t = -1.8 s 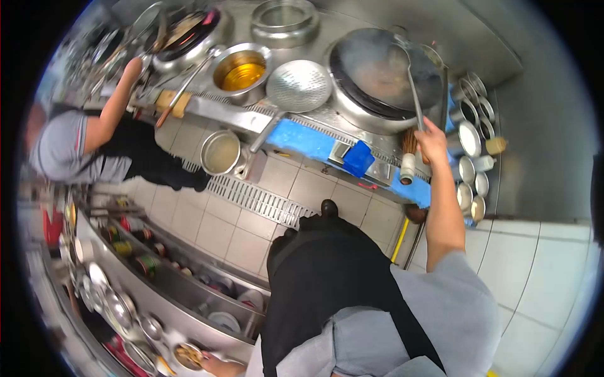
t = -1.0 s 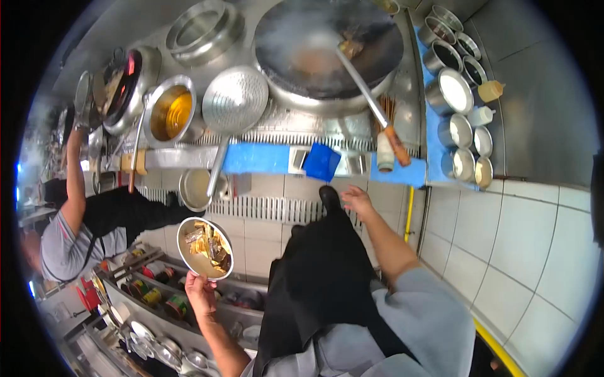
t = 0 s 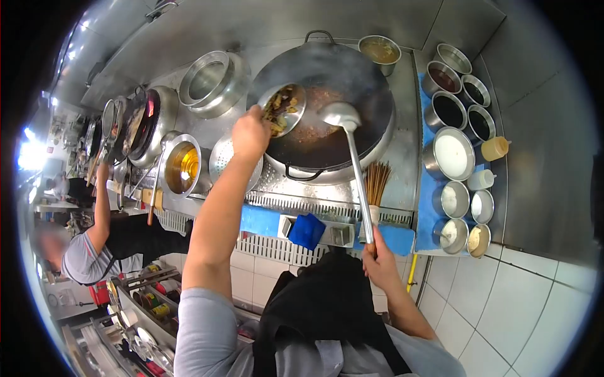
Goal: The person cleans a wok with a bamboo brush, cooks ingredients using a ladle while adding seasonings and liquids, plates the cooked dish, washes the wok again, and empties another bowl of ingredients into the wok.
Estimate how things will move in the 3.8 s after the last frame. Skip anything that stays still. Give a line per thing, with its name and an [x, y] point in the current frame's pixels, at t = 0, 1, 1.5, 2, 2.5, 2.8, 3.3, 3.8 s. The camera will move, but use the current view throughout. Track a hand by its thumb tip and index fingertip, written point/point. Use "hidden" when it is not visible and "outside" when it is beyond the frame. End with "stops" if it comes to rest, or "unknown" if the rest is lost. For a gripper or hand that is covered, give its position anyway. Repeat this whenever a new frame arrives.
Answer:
long steel ladle with wooden handle: [358, 170] [363, 153] [336, 174] [323, 171] [320, 190] [366, 146] [339, 117] [354, 142]
small steel bowl: [281, 110] [233, 117] [180, 255] outside outside stops
folded blue cloth: [307, 231] [307, 231] [307, 231] [307, 231] [307, 231] [307, 231] [304, 230] [282, 214]
left hand: [262, 120]/[257, 117] [234, 136]/[234, 134] [193, 256]/[193, 257] outside [222, 286]/[220, 280] [280, 247]/[271, 233] [300, 237]/[297, 224] [259, 200]/[283, 199]
right hand: [364, 251]/[371, 225] [352, 216]/[360, 195] [332, 231]/[339, 212] [316, 235]/[320, 225] [349, 262]/[350, 231] [357, 215]/[371, 188] [355, 173]/[358, 145] [355, 203]/[366, 176]

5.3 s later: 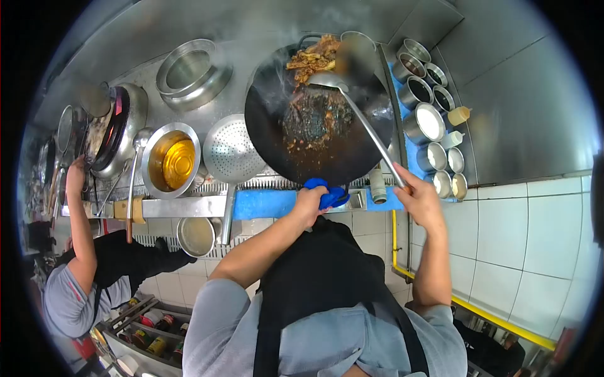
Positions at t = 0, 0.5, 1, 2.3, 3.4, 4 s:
long steel ladle with wooden handle: [363, 123] [358, 120] [269, 122] [370, 103] [363, 150] [385, 129]
large black wok: [319, 113] [321, 110] [322, 91] [322, 91] [321, 101] [321, 94]
folded blue cloth: [327, 193] [325, 186] [298, 184] [314, 155] [329, 162] [323, 146]
left hand: [327, 183]/[327, 181] [323, 174]/[323, 171] [285, 174]/[295, 174] [300, 138]/[312, 145] [323, 154]/[326, 156] [322, 137]/[324, 141]
right hand: [399, 194]/[397, 167] [390, 188]/[391, 162] [304, 193]/[301, 157] [382, 153]/[383, 130] [417, 207]/[407, 181] [404, 199]/[411, 173]

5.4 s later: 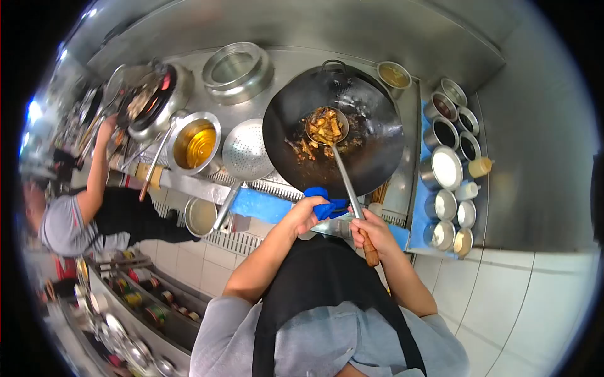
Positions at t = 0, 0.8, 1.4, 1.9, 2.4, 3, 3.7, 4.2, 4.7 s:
long steel ladle with wooden handle: [344, 177] [255, 311] outside outside outside [244, 355] [263, 305] [251, 315] [240, 308]
large black wok: [332, 130] [224, 335] outside outside outside outside [236, 323] [227, 313] [220, 316]
folded blue cloth: [327, 204] [291, 345] outside [334, 376] outside outside [284, 331] [271, 323] [264, 326]
left hand: [326, 199]/[328, 198] [292, 344]/[288, 342] outside outside outside outside [277, 333]/[279, 331] [265, 323]/[267, 321] [259, 325]/[263, 325]
right hand: [356, 220]/[351, 212] [319, 314]/[299, 303] outside [232, 375]/outside outside [288, 352]/[265, 344] [302, 298]/[282, 291] [288, 296]/[274, 295] [276, 304]/[257, 294]

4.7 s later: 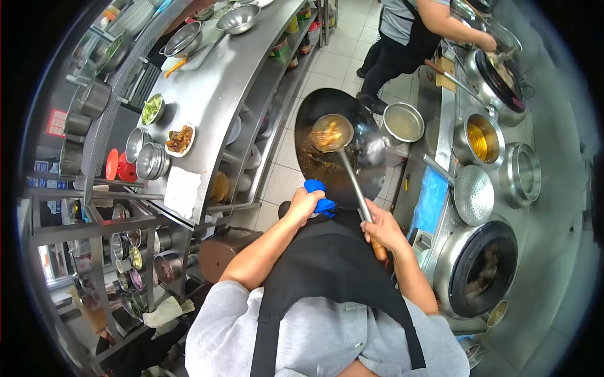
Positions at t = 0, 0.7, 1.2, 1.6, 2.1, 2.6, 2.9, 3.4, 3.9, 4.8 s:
long steel ladle with wooden handle: [351, 176] [182, 145] [175, 145] [173, 139] [276, 142] [449, 295] [452, 319] [461, 305] [462, 284] [488, 323]
large black wok: [340, 149] [305, 139] [290, 140] [297, 137] [337, 144] [471, 244] [486, 266] stops
folded blue cloth: [321, 199] hidden hidden hidden [284, 196] [421, 246] [455, 261] [429, 215] stops
left hand: [320, 193]/[320, 197] [260, 171]/[263, 172] [242, 166]/[246, 169] [248, 169]/[253, 171] [283, 186]/[288, 183] [438, 252]/[438, 248] [466, 265]/[465, 264] [438, 222]/[452, 209] [477, 264]/[487, 262] [554, 306]/[526, 339]
right hand: [364, 225]/[366, 198] [221, 181]/[207, 157] [209, 177]/[194, 157] [205, 175]/[194, 154] [289, 235]/[297, 201] [401, 318]/[406, 315] [411, 330]/[415, 328] [422, 313]/[424, 312] [420, 291]/[424, 293] [475, 328]/[480, 326]

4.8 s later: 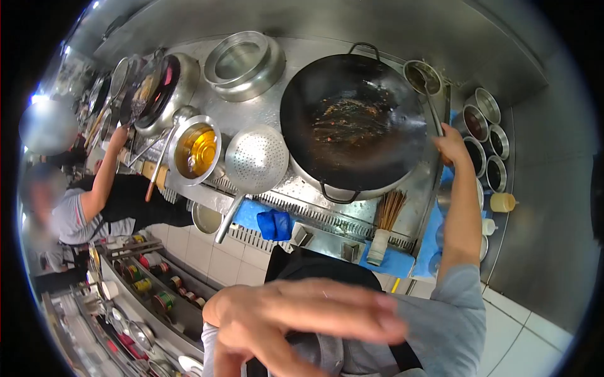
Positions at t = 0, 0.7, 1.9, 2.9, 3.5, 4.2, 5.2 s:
long steel ladle with wooden handle: [434, 113] [258, 62] [324, 177] [298, 67] [195, 6] [207, 27] [206, 90]
left hand: outside/[332, 372] [203, 230]/[208, 209] [310, 263]/[309, 250] [250, 253]/[248, 251] [221, 237]/[222, 228] [208, 233]/[211, 226] [186, 233]/[186, 229]
right hand: [437, 140]/[437, 125] [266, 90]/[271, 82] [315, 226]/[323, 196] [309, 134]/[321, 102] [206, 35]/[218, 9] [207, 71]/[222, 45] [212, 101]/[215, 101]

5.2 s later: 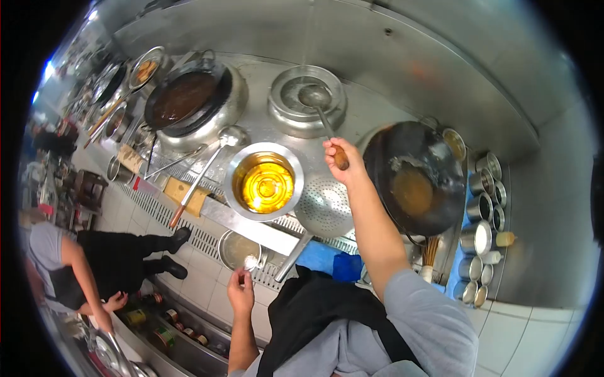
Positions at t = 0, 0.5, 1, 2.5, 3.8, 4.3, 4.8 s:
long steel ladle with wooden handle: [327, 124] [433, 207] [430, 235] [400, 231] [426, 237] [429, 237] [413, 214]
bamboo wok brush: [428, 259] [428, 259] [428, 259] [423, 191] [438, 187] [437, 200] [512, 210]
left hand: [250, 275]/[246, 270] [406, 266]/[412, 251] [421, 267]/[421, 261] [376, 257]/[387, 254] [406, 268]/[412, 263] [409, 271]/[411, 263] [377, 252]/[378, 239]
right hand: [334, 139]/[334, 140] [427, 242]/[421, 222] [430, 266]/[428, 252] [433, 212]/[437, 197] [442, 210]/[448, 196] [448, 223]/[452, 209] [514, 240]/[521, 229]

